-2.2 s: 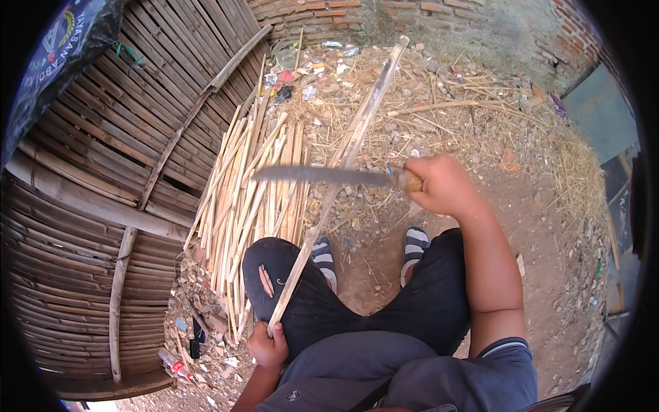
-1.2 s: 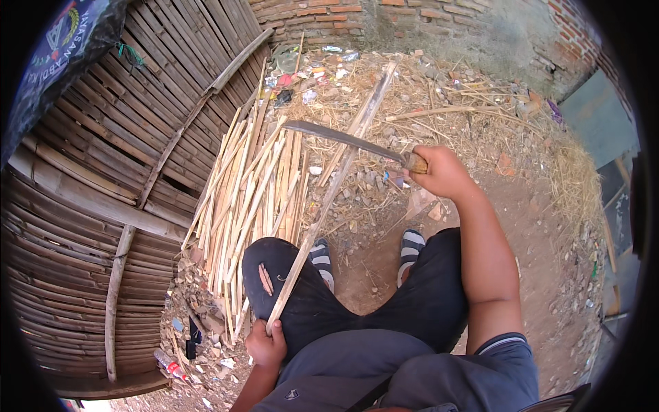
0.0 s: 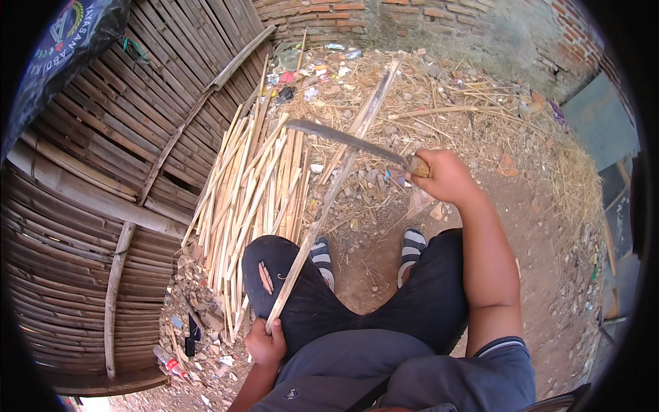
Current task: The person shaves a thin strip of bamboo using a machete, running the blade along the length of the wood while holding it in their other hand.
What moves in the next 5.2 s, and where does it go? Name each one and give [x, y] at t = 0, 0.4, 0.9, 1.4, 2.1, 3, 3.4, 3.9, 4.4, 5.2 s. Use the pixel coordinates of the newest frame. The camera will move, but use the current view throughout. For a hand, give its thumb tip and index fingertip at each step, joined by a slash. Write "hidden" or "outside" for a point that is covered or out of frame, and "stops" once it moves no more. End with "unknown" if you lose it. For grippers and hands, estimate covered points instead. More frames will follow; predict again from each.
machete with wooden handle: [358, 143] [350, 164] [333, 214] [325, 232] [332, 217] [364, 143] [359, 155] [334, 211] [327, 222] [341, 184]
right hand: [411, 178]/[417, 168] [407, 184]/[412, 172] [398, 205]/[401, 193] [395, 215]/[390, 206] [400, 205]/[399, 194] [410, 182]/[414, 172] [411, 182]/[415, 173] [396, 207]/[397, 195] [393, 212]/[395, 200] [400, 193]/[404, 184]

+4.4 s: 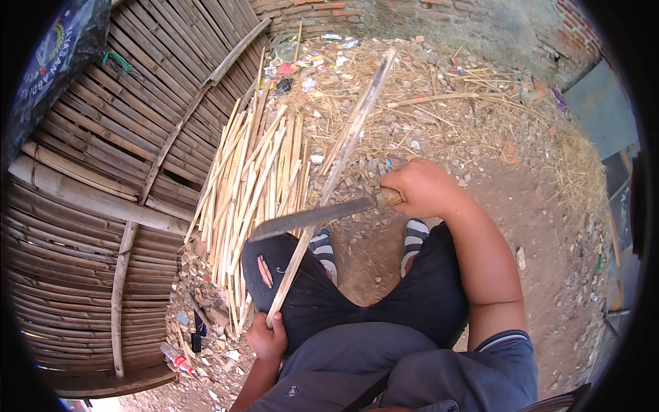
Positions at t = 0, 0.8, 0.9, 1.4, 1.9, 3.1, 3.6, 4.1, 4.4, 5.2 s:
machete with wooden handle: [326, 213] [340, 173] [364, 127] [342, 180] [327, 213] [331, 192] [361, 137] [375, 121] [331, 196] [337, 187]
right hand: [394, 201]/[395, 189] [400, 182]/[404, 172] [413, 163]/[419, 155] [401, 187]/[406, 175] [392, 203]/[395, 191] [396, 197]/[397, 186] [413, 169]/[419, 158] [421, 159]/[426, 149] [393, 200]/[394, 187] [400, 192]/[400, 180]

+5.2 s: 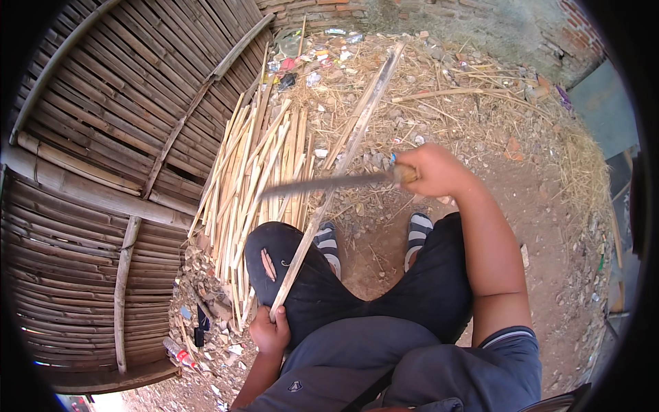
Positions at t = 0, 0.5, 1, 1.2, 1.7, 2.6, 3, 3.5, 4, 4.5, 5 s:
machete with wooden handle: [340, 181] [327, 220] [332, 187] [330, 205] [322, 222] [366, 124] [322, 220] [341, 152] [374, 108] [356, 137] [326, 219]
right hand: [403, 186]/[403, 174] [393, 197]/[393, 188] [393, 192]/[398, 181] [391, 195]/[395, 183] [390, 203]/[387, 192] [414, 162]/[420, 153] [388, 206]/[389, 196] [398, 179]/[400, 166] [413, 153]/[420, 144] [408, 164]/[413, 156] [395, 200]/[389, 187]

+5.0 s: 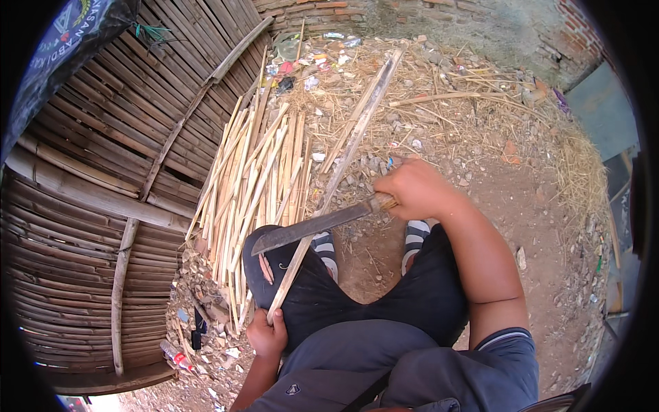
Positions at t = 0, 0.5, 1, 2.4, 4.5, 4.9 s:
machete with wooden handle: [324, 222] [333, 190] [361, 137] [323, 232] [366, 128] [319, 233]
right hand: [393, 203]/[387, 191] [397, 192]/[396, 180] [416, 165]/[421, 157] [386, 219]/[386, 207] [409, 169]/[414, 159] [379, 222]/[379, 207]

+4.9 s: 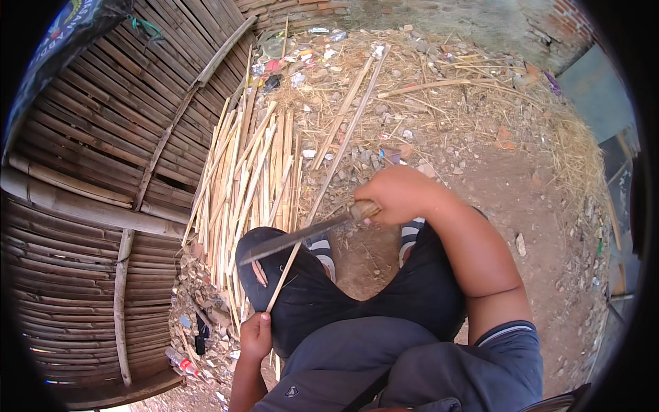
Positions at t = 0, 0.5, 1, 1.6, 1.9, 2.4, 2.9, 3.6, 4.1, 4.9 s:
machete with wooden handle: [311, 232] [318, 207] [345, 124] [359, 105] [309, 236] [319, 203] [357, 104] [357, 105] [362, 105] [371, 94]
right hand: [371, 217]/[371, 202] [381, 205]/[381, 192] [394, 162]/[398, 152] [404, 153]/[407, 144] [370, 222]/[370, 205] [375, 205]/[378, 190] [400, 154]/[404, 143] [398, 155]/[402, 143] [402, 148]/[410, 138] [406, 145]/[410, 134]

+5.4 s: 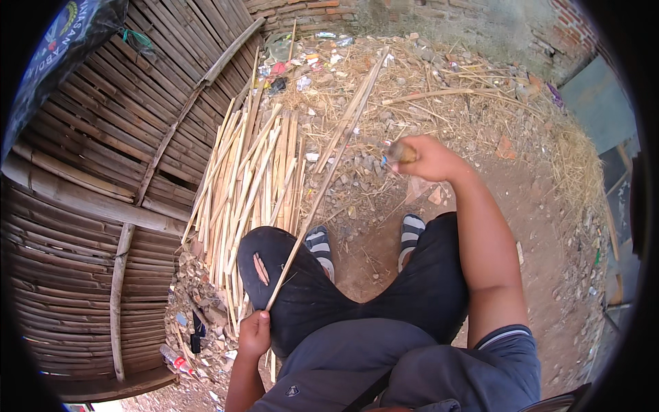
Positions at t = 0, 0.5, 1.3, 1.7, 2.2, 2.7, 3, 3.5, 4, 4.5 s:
machete with wooden handle: [350, 130] [313, 229] [323, 208] [351, 128] [369, 104] [315, 221] [377, 97] [321, 203] [352, 131] [345, 154]
right hand: [393, 169]/[394, 155] [376, 221]/[377, 207] [386, 210]/[383, 196] [398, 169]/[400, 159] [407, 155]/[412, 143] [378, 217]/[378, 202] [412, 152]/[415, 142] [382, 210]/[382, 195] [398, 172]/[400, 158] [397, 184]/[398, 170]

